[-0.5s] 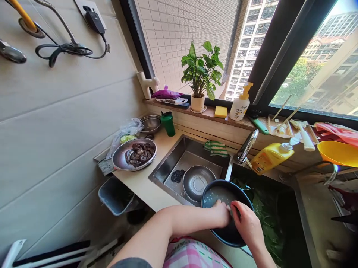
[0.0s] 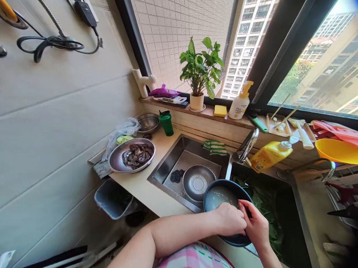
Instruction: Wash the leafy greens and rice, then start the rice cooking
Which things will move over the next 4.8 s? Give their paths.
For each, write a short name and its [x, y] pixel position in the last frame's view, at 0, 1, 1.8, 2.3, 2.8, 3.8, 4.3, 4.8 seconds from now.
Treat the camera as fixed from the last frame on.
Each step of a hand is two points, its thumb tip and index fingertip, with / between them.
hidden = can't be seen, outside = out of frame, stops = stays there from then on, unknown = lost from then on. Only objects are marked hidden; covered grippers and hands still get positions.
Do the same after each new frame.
black rice cooker pot: [229, 212] [229, 211] [225, 210] [226, 210] [224, 207] [217, 190] stops
left hand: [238, 226]/[234, 223] [235, 223]/[232, 219] [225, 215]/[223, 214] [211, 172]/[217, 176] [206, 182]/[208, 182] [199, 182]/[202, 183] [200, 185]/[202, 185] [200, 186]/[202, 186]
right hand: [240, 206]/[238, 202] [241, 206]/[239, 202] [236, 205]/[234, 201] [240, 214]/[244, 208] [234, 234]/[244, 227] [225, 205]/[233, 199] [222, 201]/[230, 194] [219, 201]/[229, 191]

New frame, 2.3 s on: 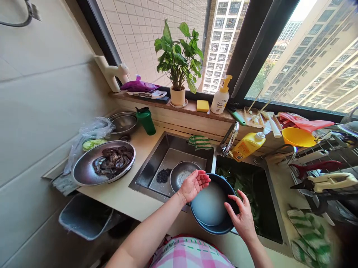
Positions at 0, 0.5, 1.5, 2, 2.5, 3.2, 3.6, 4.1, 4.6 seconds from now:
black rice cooker pot: [214, 203] [212, 201] [205, 186] [204, 186] [204, 186] [205, 186] [206, 187] stops
left hand: [198, 170]/[204, 173] [193, 180]/[196, 179] [186, 181]/[189, 181] [188, 183]/[189, 183] [188, 184]/[190, 183] [189, 185]/[193, 185] [190, 185]/[194, 186] [191, 187]/[197, 187] [192, 188]/[198, 189]
right hand: [227, 204]/[229, 198] [222, 225]/[231, 216] [213, 200]/[220, 192] [210, 196]/[217, 188] [207, 197]/[216, 186] [205, 192]/[216, 183] [205, 191]/[216, 183] [204, 190]/[216, 181] [203, 188]/[215, 181]

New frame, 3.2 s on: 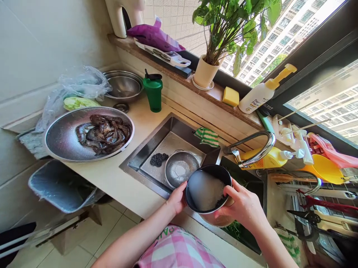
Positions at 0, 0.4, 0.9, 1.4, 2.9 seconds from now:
left hand: [188, 182]/[192, 183] [189, 182]/[193, 185] [190, 184]/[196, 186] [191, 186]/[197, 188] [190, 188]/[197, 190]
right hand: [213, 206]/[228, 198] [214, 205]/[228, 197] [213, 203]/[228, 195] [213, 202]/[227, 195] [211, 198]/[223, 193]

